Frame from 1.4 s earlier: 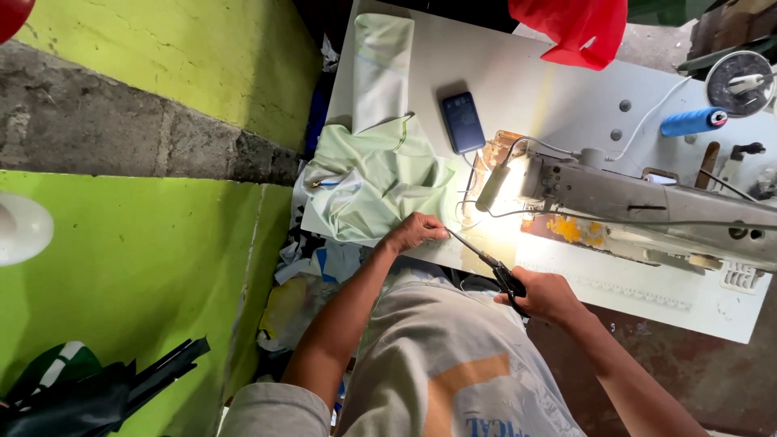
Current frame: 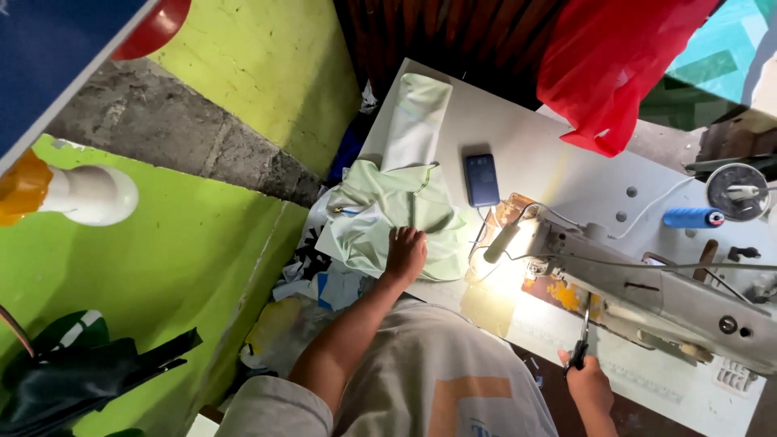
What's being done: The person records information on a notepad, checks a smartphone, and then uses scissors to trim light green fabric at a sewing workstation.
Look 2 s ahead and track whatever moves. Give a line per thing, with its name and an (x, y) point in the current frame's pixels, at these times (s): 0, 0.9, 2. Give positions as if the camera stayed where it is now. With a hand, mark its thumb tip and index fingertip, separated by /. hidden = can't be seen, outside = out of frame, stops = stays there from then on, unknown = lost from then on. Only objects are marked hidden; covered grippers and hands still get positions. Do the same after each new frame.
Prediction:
left hand: (421, 241)/(421, 244) (428, 258)/(425, 257) (345, 222)/(329, 212)
right hand: (562, 350)/(574, 373) (559, 344)/(576, 347) (559, 343)/(577, 348)

